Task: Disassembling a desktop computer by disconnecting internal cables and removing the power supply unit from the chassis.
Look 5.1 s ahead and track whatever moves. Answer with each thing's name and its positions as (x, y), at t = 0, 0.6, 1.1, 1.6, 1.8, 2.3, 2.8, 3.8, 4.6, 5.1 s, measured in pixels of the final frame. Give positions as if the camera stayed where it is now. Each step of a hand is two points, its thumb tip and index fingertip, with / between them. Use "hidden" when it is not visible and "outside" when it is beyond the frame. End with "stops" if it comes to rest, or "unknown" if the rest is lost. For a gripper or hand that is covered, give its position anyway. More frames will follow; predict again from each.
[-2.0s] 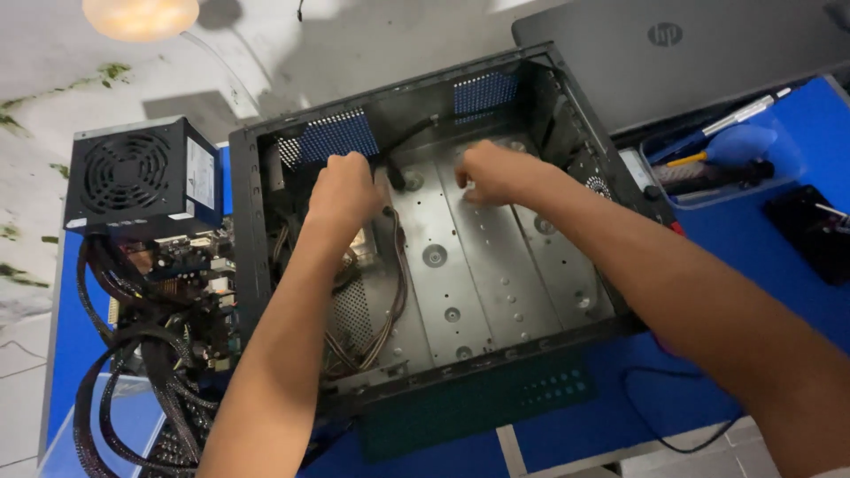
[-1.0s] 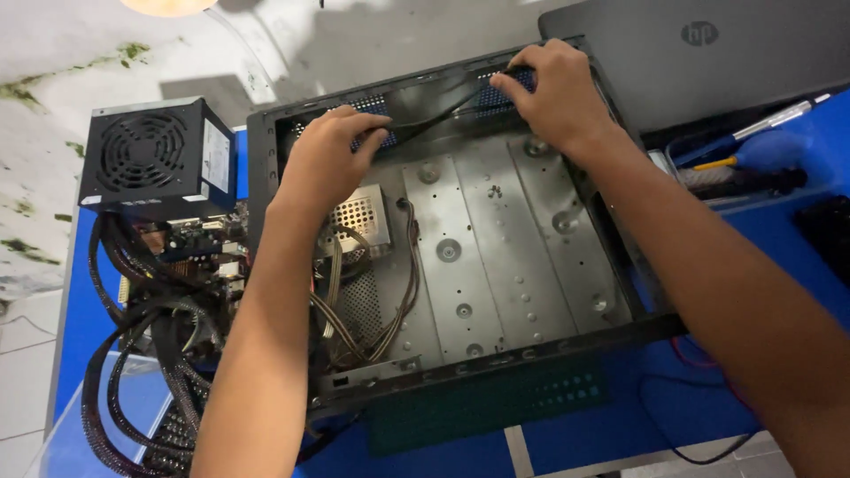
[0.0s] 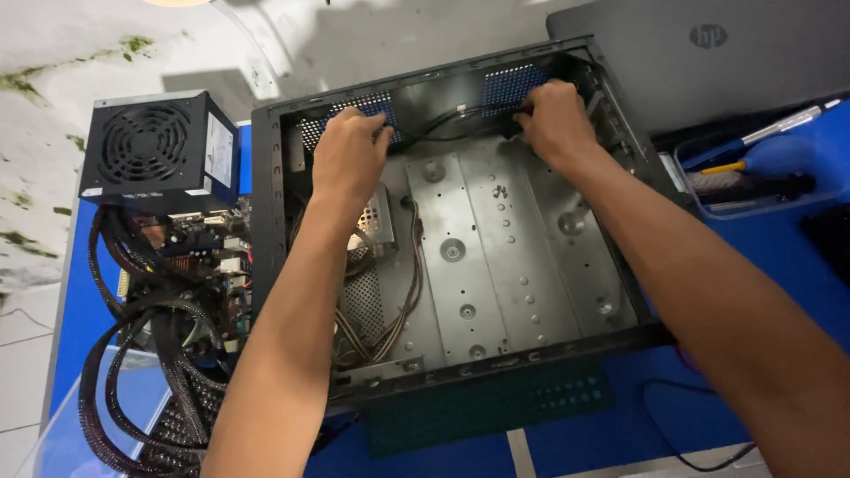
black power cord: (458, 137) (457, 149) (459, 153) (459, 190) (460, 193) (456, 188) (448, 149) (455, 144) (453, 142) (433, 153)
beige and multicolored wire bundle: (347, 328) (347, 328) (347, 328) (347, 328) (347, 328) (347, 328) (347, 328) (347, 328) (347, 328) (336, 293)
left hand: (388, 131)/(384, 120) (400, 142)/(405, 132) (396, 152)/(405, 135) (381, 178)/(404, 154) (385, 182)/(409, 157) (370, 214)/(385, 209) (375, 172)/(380, 172) (367, 174)/(371, 177) (373, 178)/(378, 184) (358, 201)/(358, 206)
right hand: (518, 119)/(524, 114) (546, 122)/(548, 130) (535, 126)/(540, 130) (523, 148)/(531, 144) (518, 147)/(521, 142) (483, 160)/(487, 149) (504, 138)/(513, 128) (539, 141)/(542, 142) (536, 141)/(537, 145) (433, 205)/(431, 192)

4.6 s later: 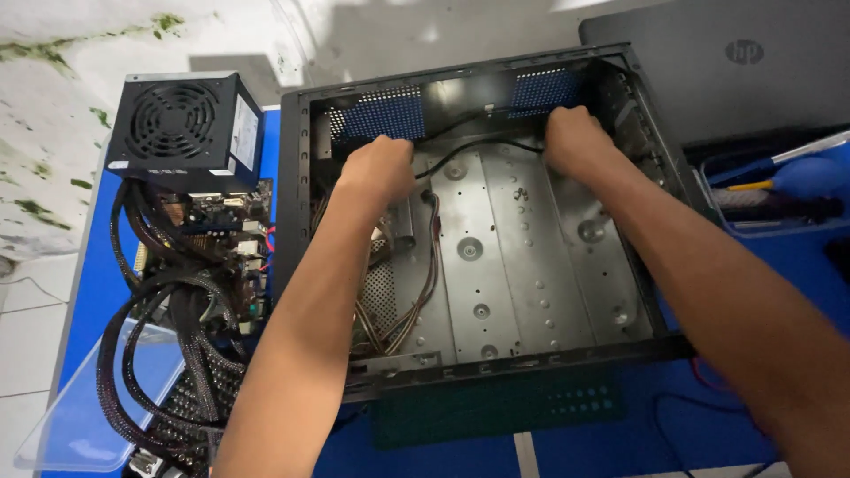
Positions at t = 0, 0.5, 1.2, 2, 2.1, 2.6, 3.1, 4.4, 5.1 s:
black power cord: (479, 141) (464, 149) stops
brown twisted wires with black connector: (433, 280) (433, 280) (425, 281) (428, 280) (431, 282) (434, 298) (425, 282) (434, 284) (434, 295)
beige and multicolored wire bundle: (367, 323) (360, 281) (365, 284) (400, 280) (398, 282) (403, 293) (391, 297) (381, 280) (376, 274)
left hand: (397, 171)/(401, 177) (382, 192)/(381, 198) (373, 229)/(362, 226) (406, 237)/(411, 225) (403, 235)/(413, 218) (405, 238)/(408, 218) (424, 280)/(415, 285) (418, 245)/(418, 228) (410, 230)/(405, 232)
right hand: (561, 145)/(561, 150) (456, 202)/(454, 189) (438, 238)/(436, 231) (436, 245)/(438, 233) (437, 244)/(437, 237) (434, 273)/(426, 279) (437, 242)/(417, 243) (445, 252)/(430, 233) (444, 281)/(440, 269)

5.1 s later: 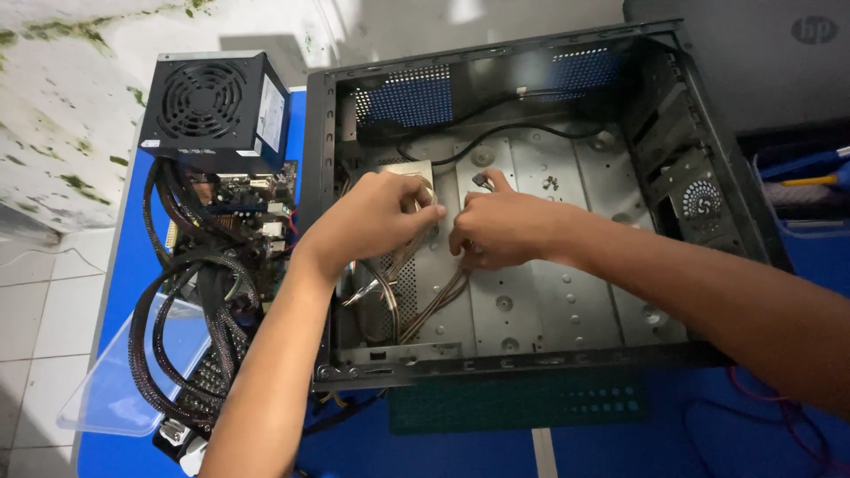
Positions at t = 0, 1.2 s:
left hand: (438, 210)/(431, 213) (428, 169)/(415, 206)
right hand: (469, 266)/(465, 253) (401, 212)/(394, 245)

